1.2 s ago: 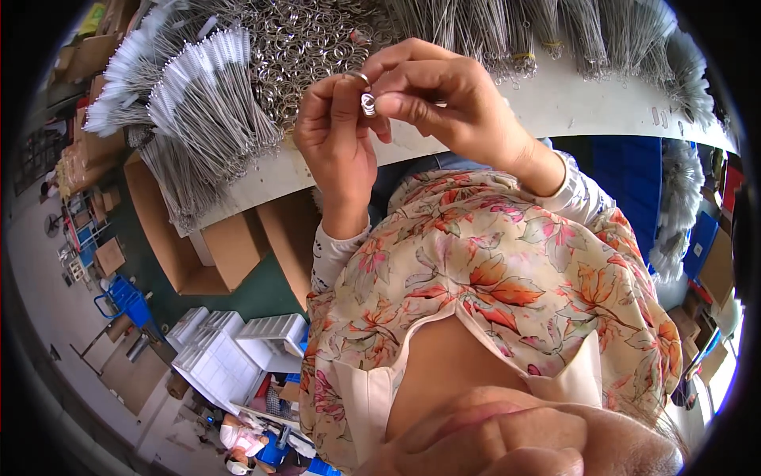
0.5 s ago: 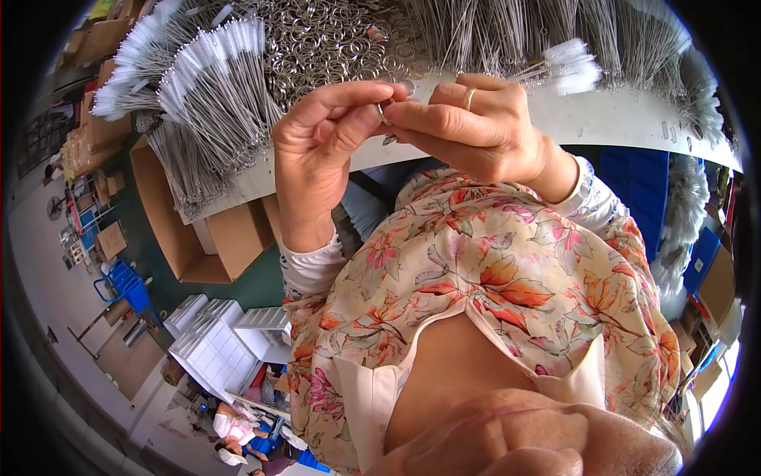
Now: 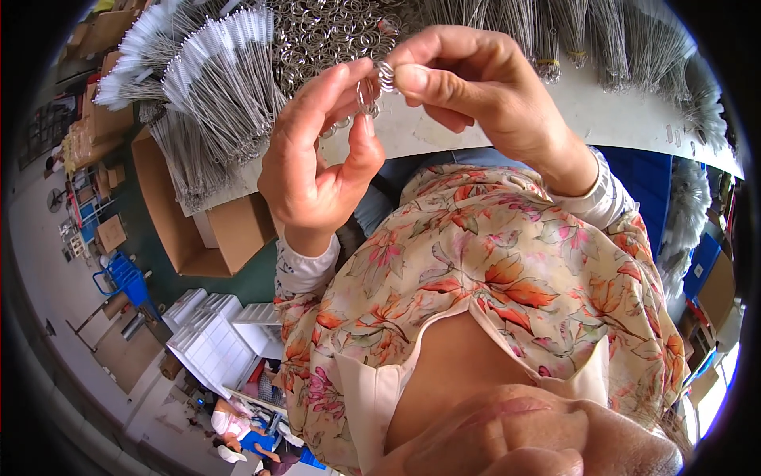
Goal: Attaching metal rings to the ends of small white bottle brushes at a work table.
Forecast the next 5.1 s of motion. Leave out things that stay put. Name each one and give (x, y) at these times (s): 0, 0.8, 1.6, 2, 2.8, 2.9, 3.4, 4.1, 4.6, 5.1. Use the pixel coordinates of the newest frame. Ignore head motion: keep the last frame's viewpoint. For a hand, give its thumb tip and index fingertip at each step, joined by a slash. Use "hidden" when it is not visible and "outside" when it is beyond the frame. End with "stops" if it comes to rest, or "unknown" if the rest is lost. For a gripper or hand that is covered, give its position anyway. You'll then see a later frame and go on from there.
bunch of small white bottle brushes: (410, 86) (396, 103) (405, 93) (475, 103) stops
metal split ring: (367, 95) (359, 87) (360, 78) (389, 124) stops
single thin white bottle brush: hidden hidden hidden hidden (137, 138) (168, 128) hidden hidden (149, 171) (139, 175)
left hand: (360, 105)/(327, 65) (356, 101)/(322, 48) (353, 85)/(329, 50) (226, 70)/(220, 71) (161, 132)/(161, 132) (187, 132)/(185, 136) (189, 144)/(188, 147) (187, 165)/(189, 160) (159, 183)/(168, 178) (149, 186)/(162, 170)
right hand: (403, 86)/(392, 88) (385, 102)/(388, 109) (383, 91)/(380, 89) (414, 126)/(407, 123) outside outside (660, 21)/(654, 18) unknown

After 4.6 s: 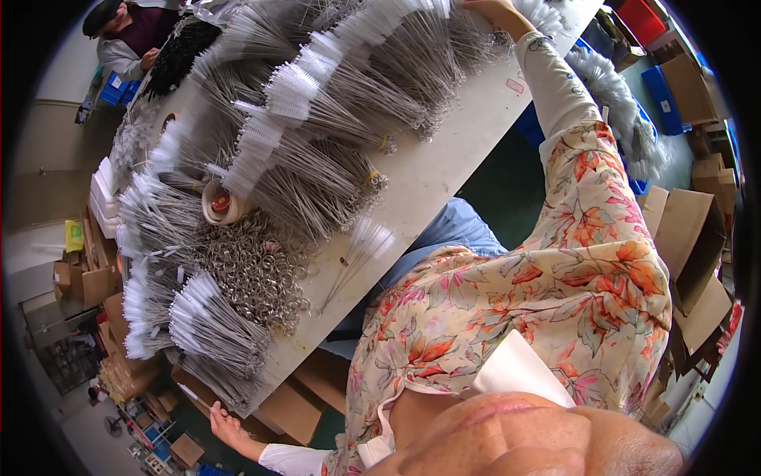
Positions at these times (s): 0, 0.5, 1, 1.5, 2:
single thin white bottle brush: (199, 401) (194, 410) (283, 304) hidden hidden
bunch of assorted white bottle brushes: hidden hidden (254, 311) (263, 257) (324, 315)
metal split ring: hidden hidden hidden (278, 320) (308, 326)
left hand: (210, 407)/(215, 401) (204, 415)/(207, 402) (269, 270)/(262, 264) (306, 312)/(232, 311) (316, 325)/(303, 317)
right hand: (463, 4)/(470, 7) outside (271, 298)/(239, 285) (273, 256)/(274, 265) (309, 321)/(321, 321)

